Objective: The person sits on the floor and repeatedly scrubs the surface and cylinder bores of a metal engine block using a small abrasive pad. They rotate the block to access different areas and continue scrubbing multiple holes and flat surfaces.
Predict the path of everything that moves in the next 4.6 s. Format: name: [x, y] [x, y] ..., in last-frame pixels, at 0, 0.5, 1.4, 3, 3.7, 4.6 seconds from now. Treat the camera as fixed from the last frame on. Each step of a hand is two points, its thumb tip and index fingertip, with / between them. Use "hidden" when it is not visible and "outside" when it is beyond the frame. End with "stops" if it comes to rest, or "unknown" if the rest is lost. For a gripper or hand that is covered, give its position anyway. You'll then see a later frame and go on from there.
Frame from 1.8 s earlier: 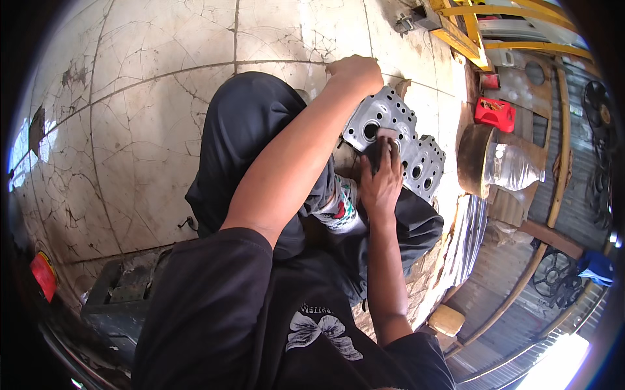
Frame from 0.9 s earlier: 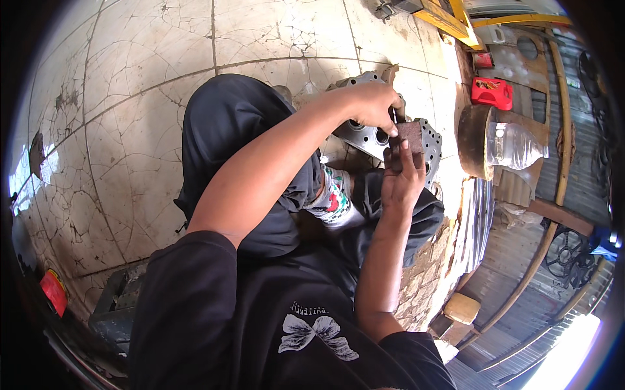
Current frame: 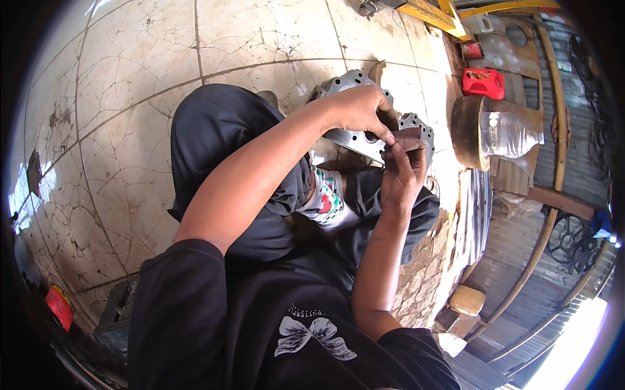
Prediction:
small brown abrasive pad: [404, 145] [388, 147] [354, 124] [336, 128] stops
left hand: [388, 142]/[392, 130] [375, 136]/[379, 123] [349, 74]/[331, 65] [349, 80]/[328, 87] [349, 77]/[329, 81] [348, 78]/[328, 80]
right hand: [400, 144]/[408, 132] [384, 139]/[390, 132] [350, 128]/[351, 119] [336, 130]/[337, 123] stops

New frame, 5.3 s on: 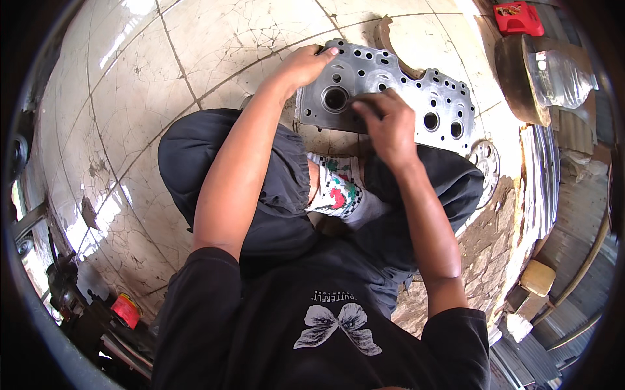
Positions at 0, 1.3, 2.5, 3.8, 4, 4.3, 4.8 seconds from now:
small brown abrasive pad: [363, 107] [382, 101] [343, 93] [391, 92] [349, 95] [336, 100] [350, 94]
left hand: [341, 49]/[324, 53] [315, 48]/[302, 49] [320, 51]/[310, 60] [304, 52]/[296, 50] [332, 93]/[328, 88] [320, 96]/[320, 82] [334, 97]/[336, 84]
right hand: [361, 104]/[363, 96] [370, 92]/[377, 88] [340, 95]/[341, 85] [375, 85]/[380, 81] [342, 100]/[349, 85] [328, 111]/[342, 88] [348, 97]/[350, 83]

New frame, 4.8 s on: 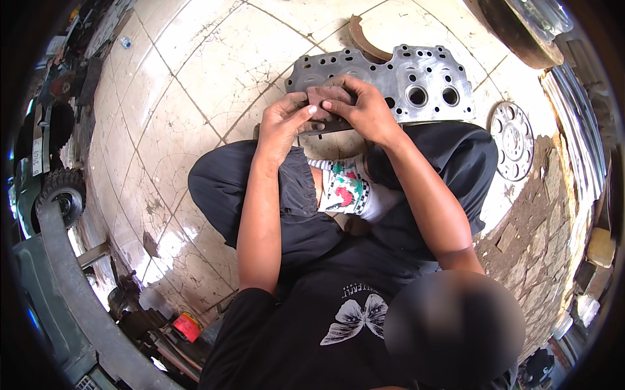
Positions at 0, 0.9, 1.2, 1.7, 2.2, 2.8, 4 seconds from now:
small brown abrasive pad: [327, 100] [324, 109] [324, 108] [325, 112] [347, 98] [339, 110] [324, 110]
left hand: [313, 107]/[314, 96] [311, 109]/[310, 90] [310, 108]/[309, 98] [302, 106]/[310, 104] [286, 90]/[284, 91] [296, 83]/[304, 89] [297, 81]/[303, 90]
right hand: [323, 103]/[325, 91] [323, 106]/[323, 90] [309, 123]/[318, 99] [317, 112]/[317, 111] [335, 105]/[333, 97] [341, 116]/[331, 110] [335, 117]/[322, 112]

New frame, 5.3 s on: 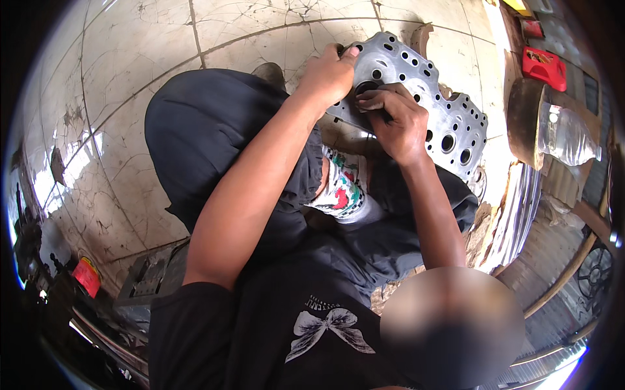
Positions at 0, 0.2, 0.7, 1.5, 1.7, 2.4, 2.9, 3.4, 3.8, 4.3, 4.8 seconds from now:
small brown abrasive pad: [369, 103] [367, 97] [368, 91] [373, 93] [371, 93] [375, 87] [376, 114] [424, 141] [382, 114] [367, 86] [371, 89]
left hand: [351, 45]/[337, 51] [352, 44]/[338, 50] [351, 43]/[337, 49] [350, 43]/[338, 47] [351, 44]/[339, 50] [350, 42]/[337, 47] [350, 42]/[339, 48] [403, 90]/[384, 82] [398, 122]/[394, 106] [369, 90]/[368, 82] [370, 89]/[372, 84]
right hand: [369, 100]/[363, 96] [369, 100]/[364, 96] [368, 90]/[365, 86] [367, 87]/[370, 81] [365, 89]/[368, 84] [368, 89]/[369, 83] [366, 109]/[375, 106] [414, 129]/[420, 135] [383, 135]/[401, 121] [457, 114]/[459, 104] [451, 87]/[458, 83]

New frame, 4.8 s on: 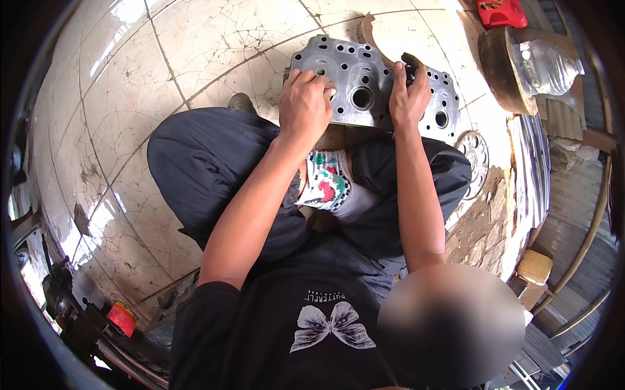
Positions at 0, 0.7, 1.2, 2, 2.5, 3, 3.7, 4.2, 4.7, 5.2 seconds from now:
small brown abrasive pad: [329, 92] [331, 91] [329, 95] [322, 92] [333, 97] [338, 102] stops
left hand: [328, 92]/[328, 87] [331, 93]/[330, 88] [330, 99]/[331, 94] [331, 96]/[330, 85] [342, 77]/[343, 76] [341, 81]/[339, 68] [342, 85]/[338, 71] [340, 84]/[338, 69] [341, 84]/[343, 77] [340, 81]/[341, 76]
right hand: [399, 63]/[408, 58] [394, 61]/[401, 59] [393, 65]/[399, 62] [402, 64]/[403, 66] [348, 94]/[355, 79] [348, 90]/[353, 81] [350, 89]/[354, 80] [336, 96]/[344, 81] [340, 91]/[348, 76] [337, 93]/[348, 85]

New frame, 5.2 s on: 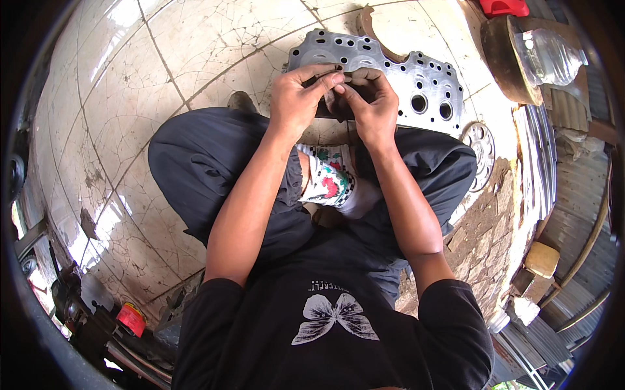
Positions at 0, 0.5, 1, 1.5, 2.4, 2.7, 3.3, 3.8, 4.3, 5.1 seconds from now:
small brown abrasive pad: [339, 97] [328, 87] [326, 90] [328, 92] [333, 87] hidden hidden hidden hidden [309, 89]
left hand: [338, 75]/[339, 70] [329, 82]/[331, 75] [324, 92]/[326, 84] [326, 94]/[330, 89] [328, 88]/[336, 83] [327, 87]/[335, 86] [339, 86]/[343, 82] [340, 92]/[342, 91] [337, 89]/[339, 89] [312, 89]/[314, 79]
right hand: [337, 87]/[348, 79] [414, 64]/[410, 59] [397, 62]/[395, 59] [394, 63]/[392, 61] [389, 62]/[392, 63] [390, 62]/[392, 62] [388, 61]/[393, 62] [387, 63]/[392, 65] [384, 62]/[390, 64] [371, 61]/[378, 62]

